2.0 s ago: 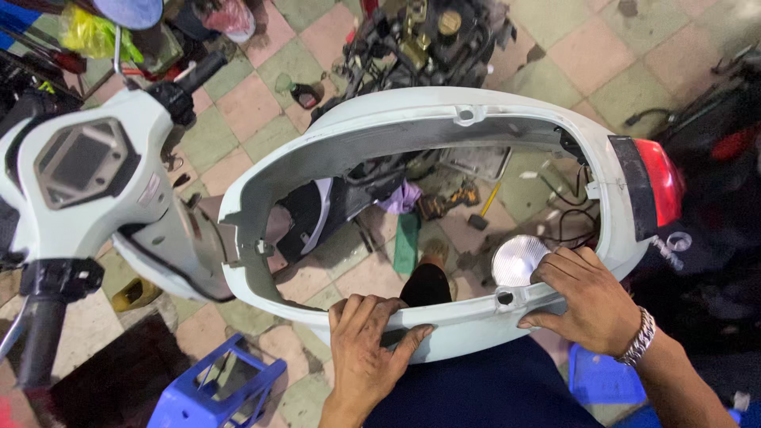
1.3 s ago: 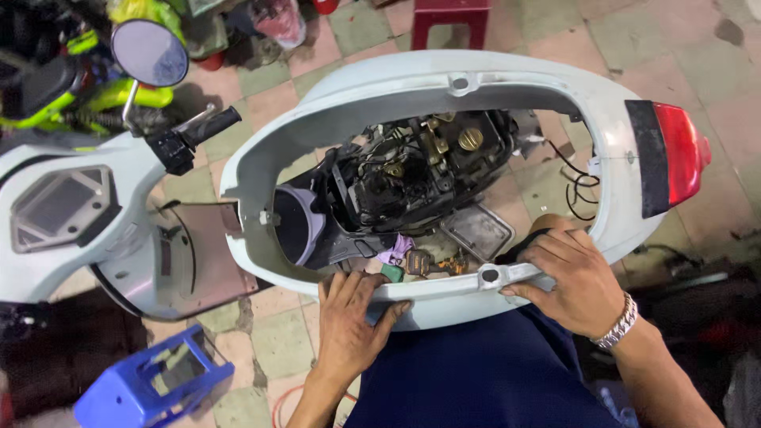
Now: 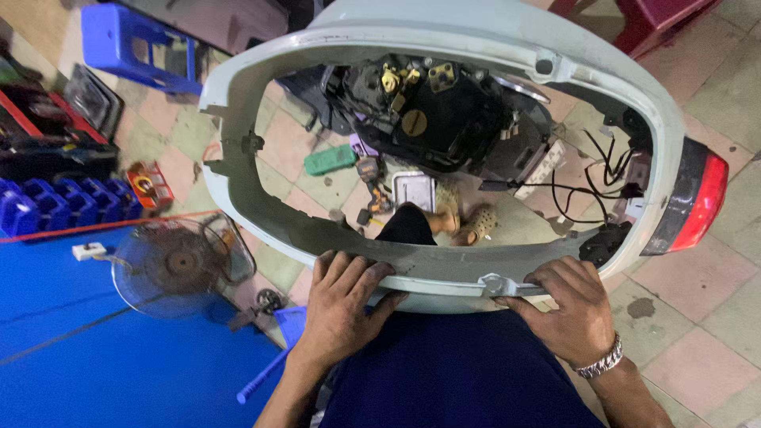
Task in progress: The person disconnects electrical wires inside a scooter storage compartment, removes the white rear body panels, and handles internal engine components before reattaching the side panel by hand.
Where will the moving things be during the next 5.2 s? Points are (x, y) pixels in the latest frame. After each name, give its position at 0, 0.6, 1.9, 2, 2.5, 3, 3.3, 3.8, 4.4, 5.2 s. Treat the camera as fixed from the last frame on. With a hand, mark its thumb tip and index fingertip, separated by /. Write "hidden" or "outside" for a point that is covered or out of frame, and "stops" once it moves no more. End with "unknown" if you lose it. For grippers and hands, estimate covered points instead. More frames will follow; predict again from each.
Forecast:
white scooter rear body panel with red tail light: (452, 160) (440, 122) (423, 114) (434, 115) (438, 96) (430, 109) (434, 129) stops
black tail light wires with white connectors: (573, 188) (560, 166) (589, 202) (579, 200) (521, 160) (503, 146) (504, 166) (515, 155) (531, 145) (527, 136)
left hand: (399, 300)/(386, 269) (362, 239)/(350, 208) (572, 215)/(587, 204) (573, 208)/(573, 202) (489, 152)/(493, 150) (500, 143)/(499, 140) (503, 159)/(503, 157) (507, 143)/(518, 142) (499, 110)/(515, 97) (516, 108)/(514, 109)
right hand: (504, 304)/(530, 286) (466, 255)/(493, 239) (433, 205)/(439, 176) (434, 201)/(442, 174) (416, 179)/(425, 161) (469, 170)/(474, 156) (482, 170)/(486, 173) (492, 160)/(514, 157) (521, 140)/(518, 140) (527, 138)/(519, 136)

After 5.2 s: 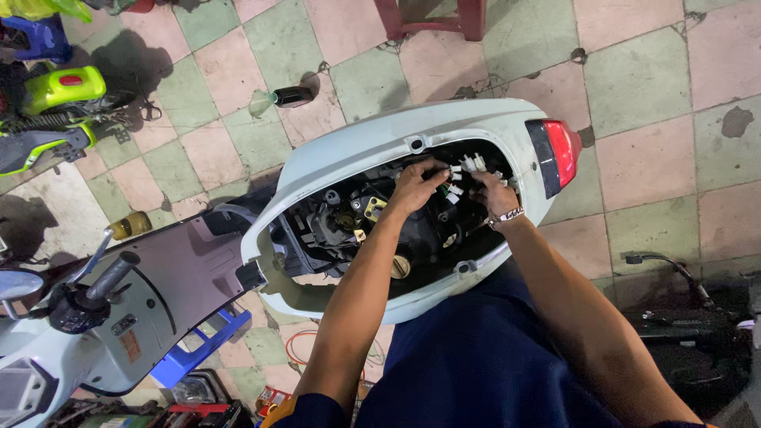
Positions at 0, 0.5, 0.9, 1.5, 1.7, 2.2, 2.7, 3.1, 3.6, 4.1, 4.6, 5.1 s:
black tail light wires with white connectors: (478, 169) (473, 175) (471, 179) (472, 180) (472, 182) (471, 180) (471, 180) (469, 180) (470, 181) stops
scooter wiring harness with green and white connectors: (451, 184) (445, 183) (448, 176) (442, 173) (439, 163) (442, 163) stops
left hand: (448, 174)/(446, 169) (446, 182)/(440, 168) (448, 171)/(439, 165) (442, 184)/(432, 162) (444, 166)/(416, 143) (444, 167)/(420, 153) (449, 174)/(439, 150) (449, 169)/(430, 150) (449, 170)/(428, 146) (451, 176)/(443, 160) (447, 176)/(440, 162) (442, 169)/(429, 152)

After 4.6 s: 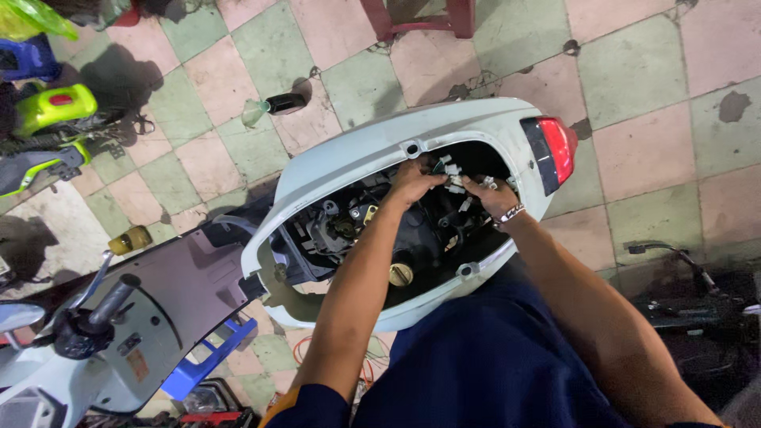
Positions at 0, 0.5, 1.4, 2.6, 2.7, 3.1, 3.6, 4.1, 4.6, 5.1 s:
black tail light wires with white connectors: (465, 185) (469, 189) (479, 192) (468, 184) (467, 185) (467, 187) stops
left hand: (444, 180)/(437, 165) (439, 173)/(425, 156) (483, 201)/(483, 163) (436, 170)/(436, 162) (439, 178)/(446, 164) (455, 185)/(453, 174) (459, 180)/(455, 173) (458, 177)/(452, 173) (453, 175)/(446, 173) (453, 174)/(446, 172)
right hand: (464, 179)/(462, 185) (479, 175)/(469, 175) (494, 153)/(467, 163) (475, 174)/(477, 174) (474, 174)/(475, 174) (472, 176)/(468, 177) (471, 177)/(466, 178) (466, 181)/(468, 179) (465, 186)/(467, 180) (463, 188)/(464, 181)

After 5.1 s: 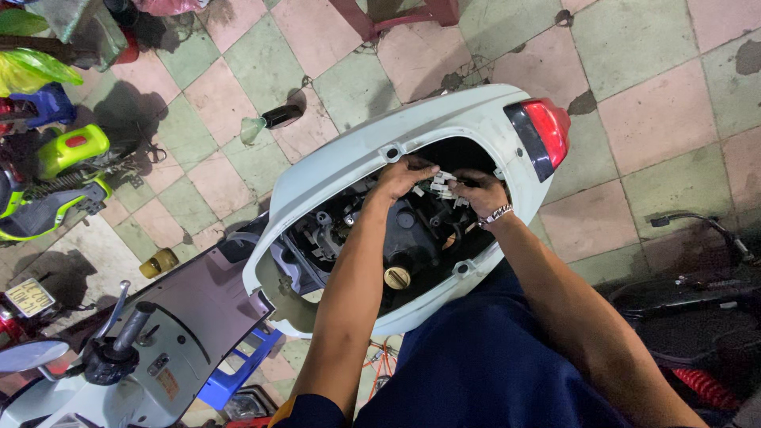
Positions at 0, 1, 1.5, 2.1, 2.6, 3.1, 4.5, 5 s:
scooter wiring harness with green and white connectors: (435, 178) (435, 183) (438, 180) (442, 169) (433, 174) (439, 159) (440, 170) (441, 162)
left hand: (438, 171)/(433, 169) (439, 183)/(437, 175) (443, 175)/(440, 171) (438, 155)/(424, 153) (463, 210)/(443, 190) (470, 200)/(448, 162) (446, 190)/(449, 174) (454, 169)/(444, 163)
right hand: (451, 185)/(452, 176) (452, 182)/(451, 178) (458, 174)/(453, 175) (466, 172)/(459, 177) (471, 163)/(463, 166) (477, 157)/(466, 157) (461, 184)/(466, 179) (459, 184)/(460, 179)

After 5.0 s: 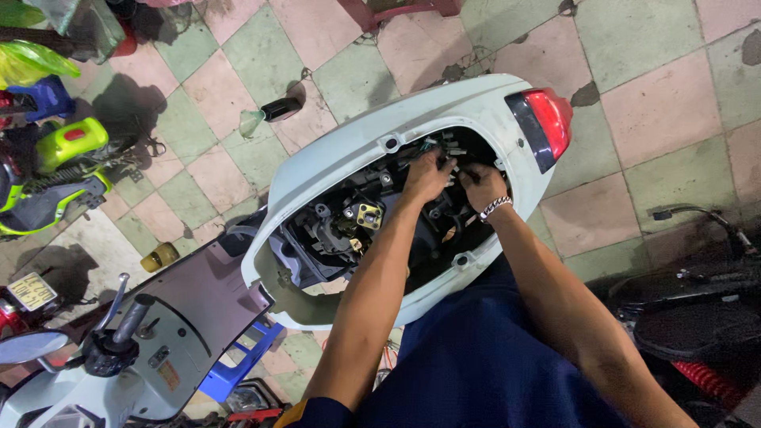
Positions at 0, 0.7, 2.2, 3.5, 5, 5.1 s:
scooter wiring harness with green and white connectors: (442, 152) (443, 153) (439, 168) (439, 171) (445, 162) (444, 171)
left hand: (456, 160)/(445, 153) (443, 159)/(436, 157) (431, 176)/(427, 165) (439, 181)/(444, 162) (453, 171)/(449, 158) (452, 177)/(448, 164)
right hand: (461, 175)/(462, 170) (469, 164)/(477, 162) (468, 168)/(466, 164) (470, 161)/(477, 161) (471, 162)/(469, 167) (471, 161)/(472, 165)

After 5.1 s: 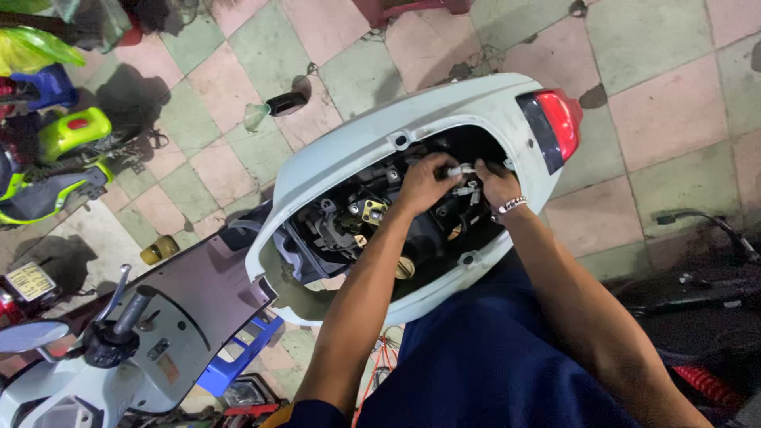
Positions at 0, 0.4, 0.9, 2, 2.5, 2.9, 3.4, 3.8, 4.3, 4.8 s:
scooter wiring harness with green and white connectors: (452, 170) (453, 178) (449, 154) (451, 166) (452, 167) (449, 166) (453, 169) (449, 167) (452, 159) (452, 158)
left hand: (460, 176)/(456, 163) (462, 189)/(458, 173) (451, 153)/(451, 154) (449, 167)/(449, 158) (448, 170)/(446, 160) (446, 169)/(445, 159) (453, 170)/(455, 160) (477, 191)/(461, 165) (458, 167)/(447, 159) (456, 165)/(457, 159)
right hand: (478, 161)/(479, 165) (480, 162)/(475, 159) (472, 163)/(469, 162) (471, 168)/(463, 168) (470, 169)/(463, 167) (468, 167)/(460, 166) (469, 172)/(465, 167) (483, 159)/(477, 162) (486, 177)/(487, 163) (476, 181)/(474, 158)

